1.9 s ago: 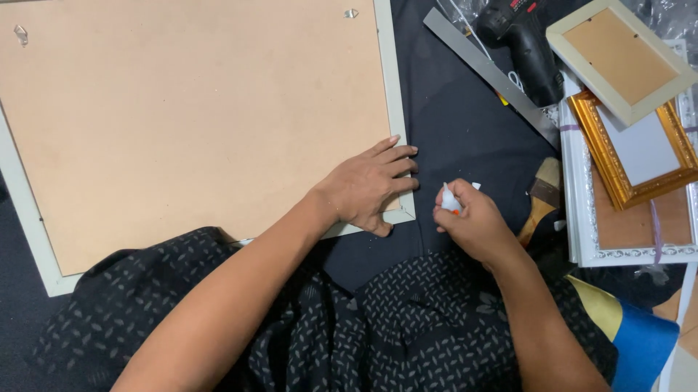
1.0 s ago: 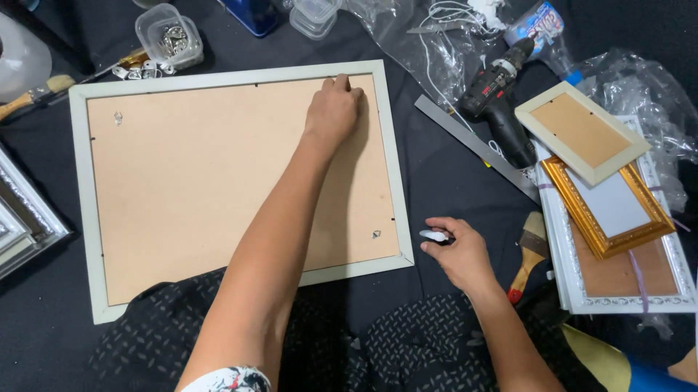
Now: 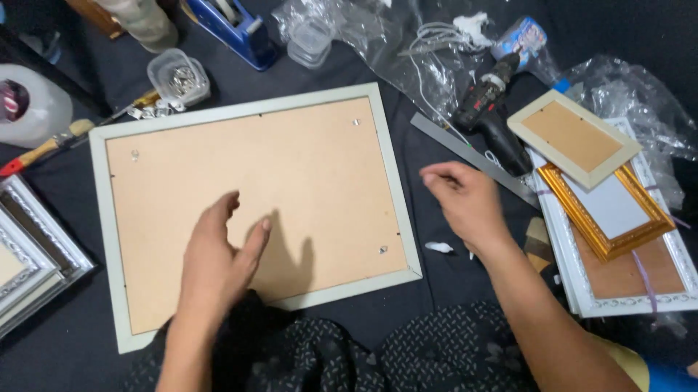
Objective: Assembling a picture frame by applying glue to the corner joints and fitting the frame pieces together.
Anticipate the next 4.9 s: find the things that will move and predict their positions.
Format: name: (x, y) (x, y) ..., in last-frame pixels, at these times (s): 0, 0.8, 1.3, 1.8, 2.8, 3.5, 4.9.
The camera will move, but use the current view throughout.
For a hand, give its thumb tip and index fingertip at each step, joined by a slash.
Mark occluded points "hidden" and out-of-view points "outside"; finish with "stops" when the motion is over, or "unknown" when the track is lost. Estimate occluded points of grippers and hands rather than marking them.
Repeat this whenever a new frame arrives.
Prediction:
large cream picture frame: (255, 209) (253, 224) (264, 222) (262, 223) (251, 215) (239, 222) (239, 222)
tan backing board: (255, 207) (252, 225) (263, 223) (261, 223) (251, 215) (242, 226) (242, 226)
wide paintbrush with red-tipped handle: (538, 245) (538, 245) (538, 245) (538, 245) (538, 245) (525, 248) (501, 244)
left hand: (265, 224)/(233, 198) (124, 267)/(98, 246) (111, 200)/(87, 202) (119, 187)/(96, 195) (122, 178)/(77, 184) (293, 253)/(291, 234) (311, 269)/(303, 252)
right hand: (426, 182)/(423, 174) (370, 130)/(384, 127) (371, 126)/(379, 126) (373, 129)/(376, 128) (439, 206)/(438, 204) (515, 266)/(534, 265) (557, 306)/(550, 327)

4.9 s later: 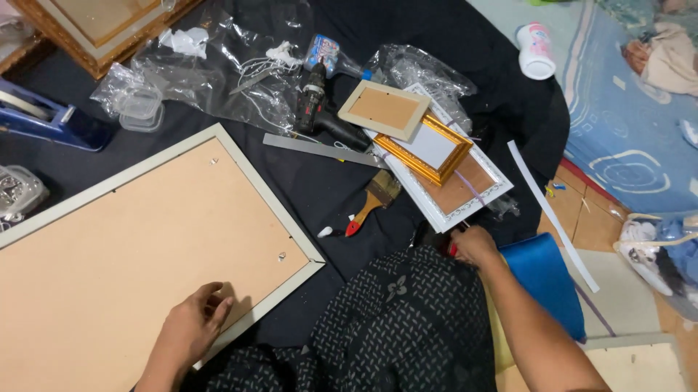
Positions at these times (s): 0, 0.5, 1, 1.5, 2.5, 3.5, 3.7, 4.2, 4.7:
large cream picture frame: (131, 283) (131, 283) (131, 283) (131, 283) (146, 282) (167, 272) stops
red utility knife: (454, 247) (522, 236) (391, 252) (292, 271) (275, 255) (309, 209) (306, 214) (301, 211) (298, 236)
left hand: (229, 302)/(219, 292) (222, 307)/(211, 294) (244, 306)/(238, 287) (290, 293)/(287, 289) (249, 271)/(213, 268) (248, 273)/(222, 269) (244, 278)/(224, 270) (218, 296)/(206, 287) outside
right hand: (455, 234)/(458, 253) (532, 230)/(534, 226) (381, 222)/(365, 224) (284, 267)/(280, 260) (286, 244)/(288, 250) (303, 233)/(324, 218) (303, 235)/(321, 221) (300, 231)/(314, 218) (290, 256)/(312, 253)

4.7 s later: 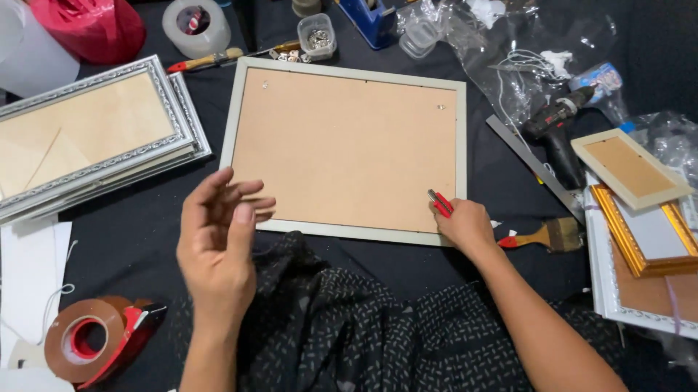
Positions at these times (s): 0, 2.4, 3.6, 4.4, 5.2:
tan backing board: (345, 149) hidden (236, 73) stops
white mat sheet: hidden (344, 142) (344, 142) (349, 142) (372, 126)
red utility knife: (442, 204) hidden (538, 181) stops
right hand: (434, 211)/(449, 224) (496, 167)/(510, 161) (390, 213)/(446, 199) (415, 205)/(459, 197) (473, 171)/(478, 168)

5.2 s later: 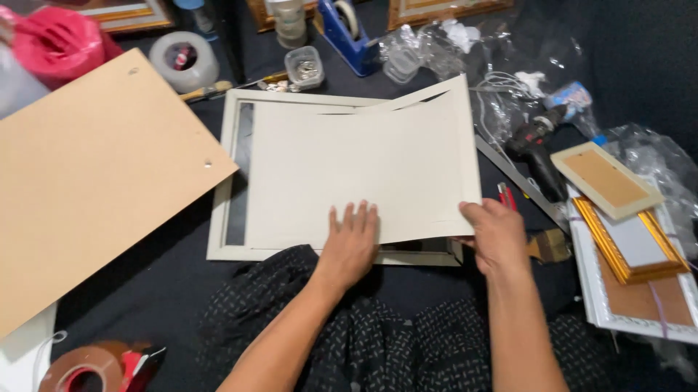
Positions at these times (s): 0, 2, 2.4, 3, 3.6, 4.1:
white mat sheet: (362, 169) hidden hidden (140, 172) stops
right hand: (461, 206)/(466, 202) (450, 271)/(445, 265) (442, 275)/(436, 269) (434, 268)/(428, 267) (450, 259)/(459, 258) (463, 249)/(456, 250)

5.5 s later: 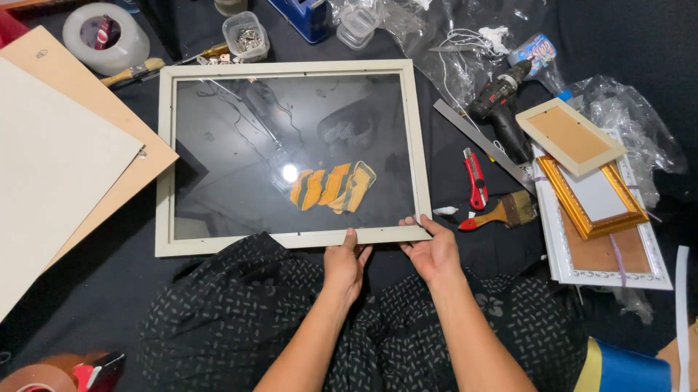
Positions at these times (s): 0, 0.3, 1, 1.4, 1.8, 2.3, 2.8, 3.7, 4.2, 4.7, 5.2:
small white glue bottle: (445, 211) (445, 211) (445, 211) (445, 211) (445, 211) (445, 211) (445, 211) (453, 183) stops
left hand: (351, 228)/(347, 228) (354, 224)/(346, 230) (352, 232)/(347, 235) (357, 230)/(350, 229) (357, 229)/(353, 229) (396, 233)/(386, 208) (365, 239)/(376, 253) (360, 234)/(362, 243) (366, 234)/(365, 243) (367, 234)/(367, 242) (383, 224)/(378, 225)
right hand: (424, 215)/(418, 215) (422, 215)/(416, 213) (420, 216)/(421, 213) (419, 219)/(423, 211) (418, 218)/(425, 208) (429, 214)/(429, 214) (404, 225)/(400, 220) (443, 189)/(453, 185) (418, 216)/(428, 214) (409, 213)/(426, 213) (406, 216)/(409, 213)

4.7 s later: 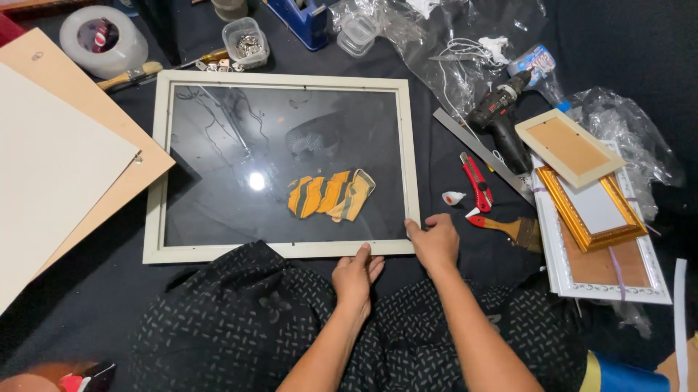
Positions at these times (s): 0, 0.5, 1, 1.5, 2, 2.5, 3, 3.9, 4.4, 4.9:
left hand: (368, 244)/(366, 252) (384, 235)/(379, 235) (380, 235)/(379, 235) (377, 235)/(380, 233) (379, 236)/(382, 234) (373, 243)/(386, 255) (291, 104)/(293, 79) (291, 84)/(293, 73) (282, 78)/(267, 41) (167, 213)/(150, 219)
right hand: (409, 224)/(426, 224) (406, 226)/(409, 223) (408, 225)/(408, 218) (417, 212)/(412, 213) (410, 206)/(415, 209) (405, 207)/(401, 207) (395, 209)/(390, 215) (396, 206)/(390, 213) (396, 199)/(389, 208) (400, 195)/(392, 213)

